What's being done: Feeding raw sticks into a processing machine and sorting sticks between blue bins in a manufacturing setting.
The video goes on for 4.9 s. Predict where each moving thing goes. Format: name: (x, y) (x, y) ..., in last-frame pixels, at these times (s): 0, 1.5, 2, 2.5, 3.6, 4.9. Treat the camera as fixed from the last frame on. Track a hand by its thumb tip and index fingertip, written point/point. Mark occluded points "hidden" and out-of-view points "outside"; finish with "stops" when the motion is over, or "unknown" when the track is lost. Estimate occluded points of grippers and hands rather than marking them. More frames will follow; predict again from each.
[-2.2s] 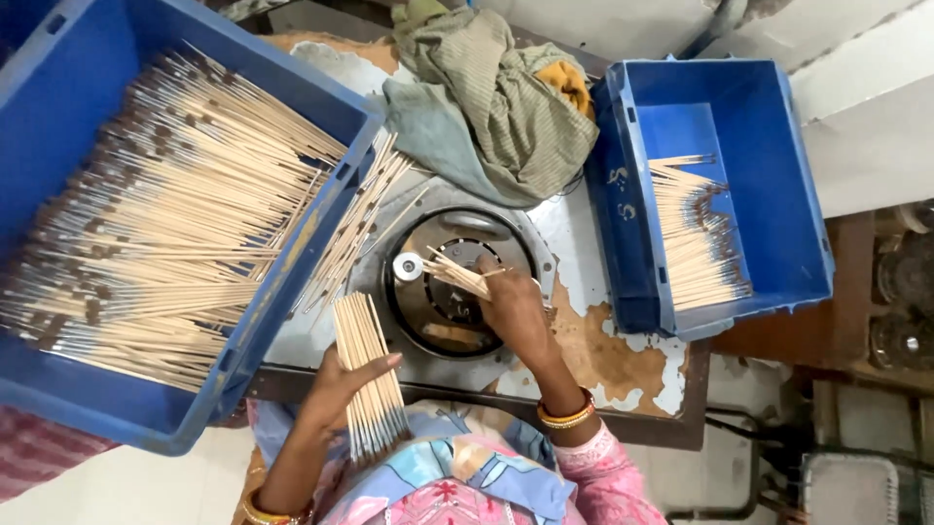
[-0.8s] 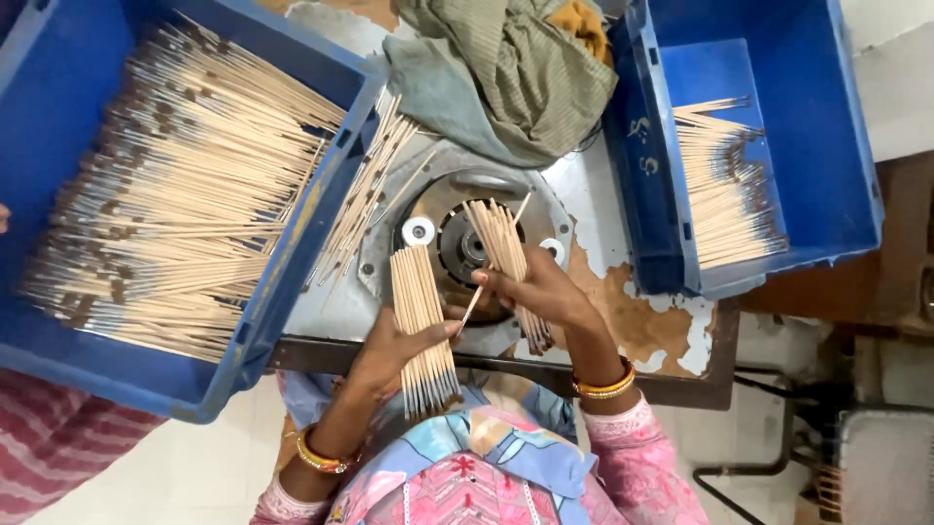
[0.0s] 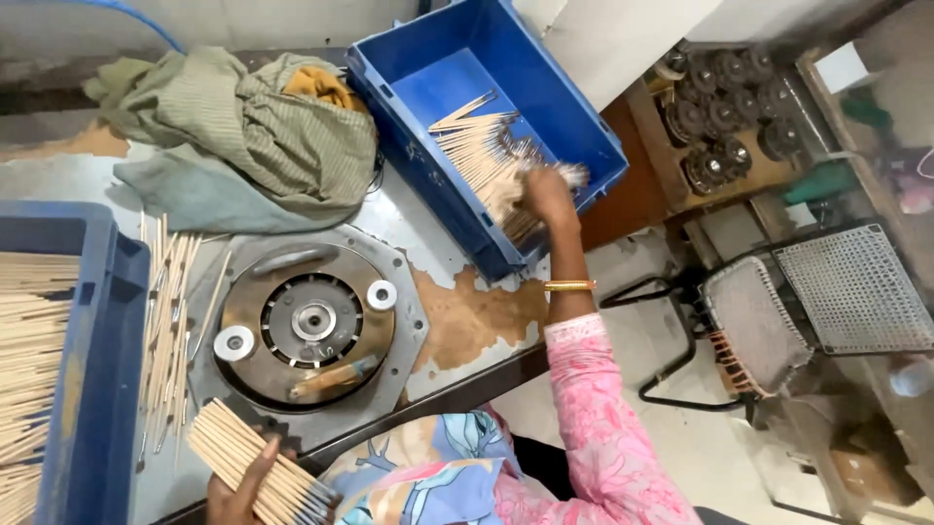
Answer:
bundle of wooden brush sticks: (263, 470) (265, 454) (260, 454) (254, 450) (252, 464) (252, 463)
bundle of wooden brush sticks: hidden hidden (310, 305) (324, 354) (309, 307) (308, 371)
left hand: (270, 451)/(261, 434) (289, 439)/(278, 425) (267, 434)/(270, 420) (291, 432)/(277, 412) (259, 447)/(265, 432) (281, 437)/(277, 422)
right hand: (515, 192)/(514, 178) (313, 344)/(308, 348) (314, 315)/(320, 307) (318, 369)/(309, 365) (333, 319)/(319, 306) (317, 382)/(301, 372)

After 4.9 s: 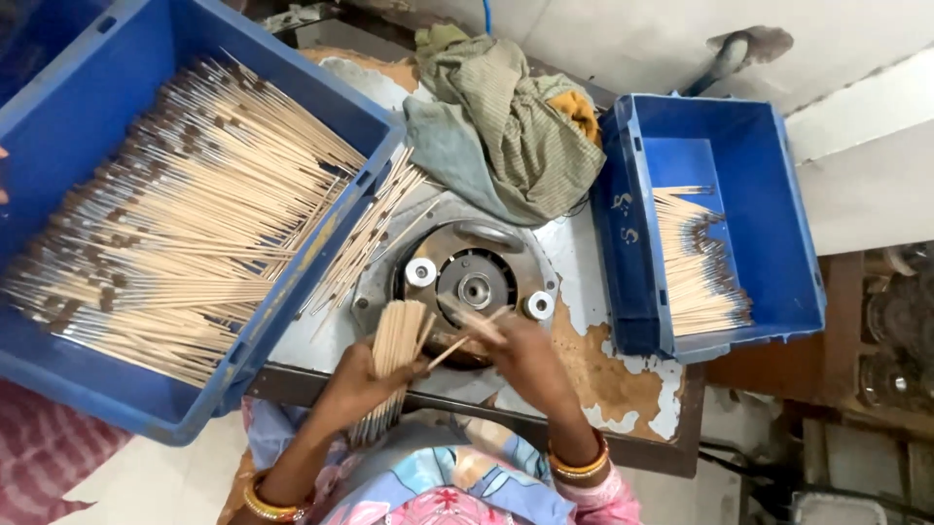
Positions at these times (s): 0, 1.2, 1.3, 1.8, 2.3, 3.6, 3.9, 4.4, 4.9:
bundle of wooden brush sticks: (479, 324) (483, 283) (482, 286) (510, 282) (488, 301) (481, 284) (485, 288) (478, 283) (440, 331)
left hand: (421, 360)/(419, 347) (394, 362)/(395, 355) (398, 363)/(396, 352) (414, 361)/(412, 357) (413, 369)/(409, 355) (400, 356)/(401, 347) (401, 364)/(399, 352) (401, 353)/(402, 346) (415, 371)/(411, 354)
right hand: (480, 337)/(474, 321) (498, 301)/(495, 278) (495, 302)/(489, 283) (517, 311)/(513, 293) (476, 326)/(468, 314) (506, 297)/(501, 277) (488, 307)/(476, 290) (508, 299)/(506, 278) (454, 339)/(453, 328)

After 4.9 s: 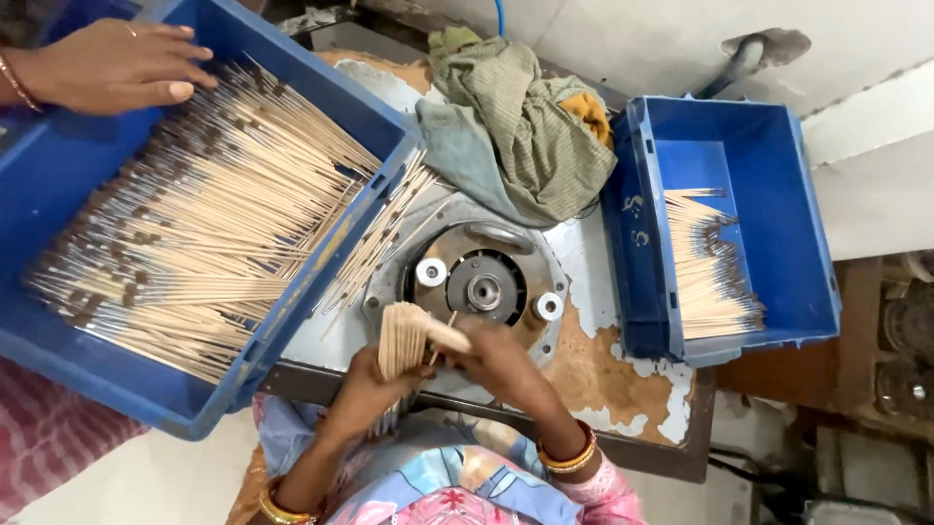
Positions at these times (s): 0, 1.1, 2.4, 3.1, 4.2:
bundle of wooden brush sticks: (445, 334) (501, 286) (503, 308) (483, 291) (442, 348)
right hand: (459, 342)/(458, 332) (517, 316)/(513, 293) (480, 326)/(473, 307) (495, 304)/(493, 283) (464, 351)/(459, 329)

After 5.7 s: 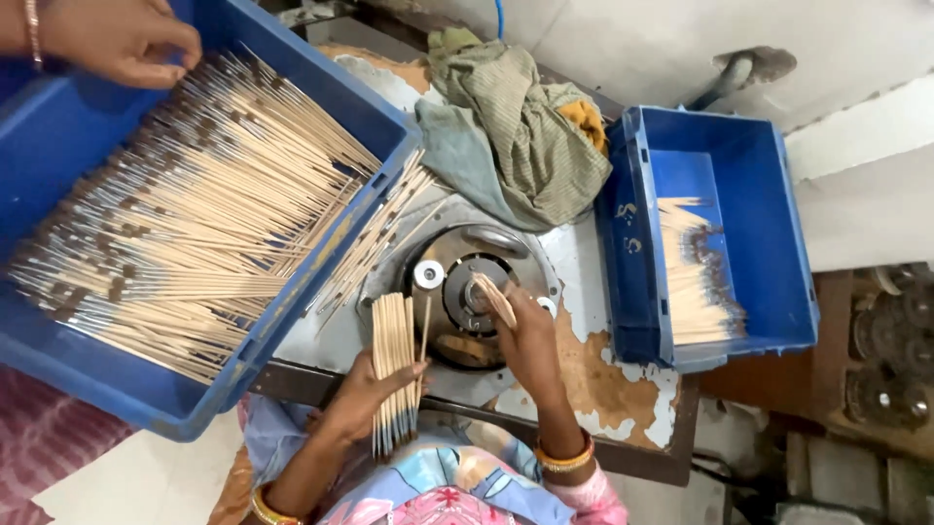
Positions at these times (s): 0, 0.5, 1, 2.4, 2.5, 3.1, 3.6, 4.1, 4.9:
bundle of wooden brush sticks: (394, 372) (386, 374) (399, 358) (386, 367) (391, 369) (387, 362) (397, 359) (387, 369) (418, 365)
bundle of wooden brush sticks: (496, 302) (480, 287) (444, 343) (479, 281) (495, 293) (485, 283) (444, 349) (481, 284) (505, 316)
left hand: (416, 361)/(418, 353) (411, 356)/(415, 353) (425, 361)/(420, 342) (410, 358)/(410, 347) (414, 358)/(413, 352) (414, 349)/(411, 343) (426, 363)/(420, 353) (411, 358)/(407, 351) (444, 367)/(437, 349)
right hand: (489, 313)/(486, 294) (507, 299)/(505, 280) (464, 347)/(461, 329) (493, 299)/(491, 277) (487, 313)/(482, 289) (504, 299)/(507, 277) (457, 347)/(457, 334) (497, 301)/(500, 270) (477, 322)/(483, 329)

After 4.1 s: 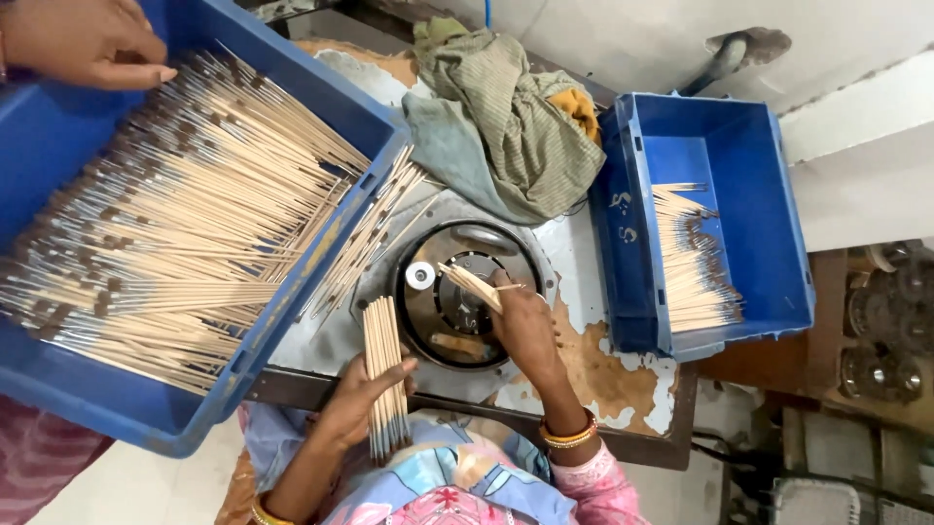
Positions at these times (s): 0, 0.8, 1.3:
bundle of wooden brush sticks: (385, 376) (416, 373) (419, 373)
bundle of wooden brush sticks: (477, 287) (503, 320) (504, 315)
left hand: (409, 365)/(405, 357) (443, 374)/(435, 355) (452, 376)/(437, 355)
right hand: (494, 304)/(497, 273) (475, 328)/(481, 334) (484, 312)/(476, 304)

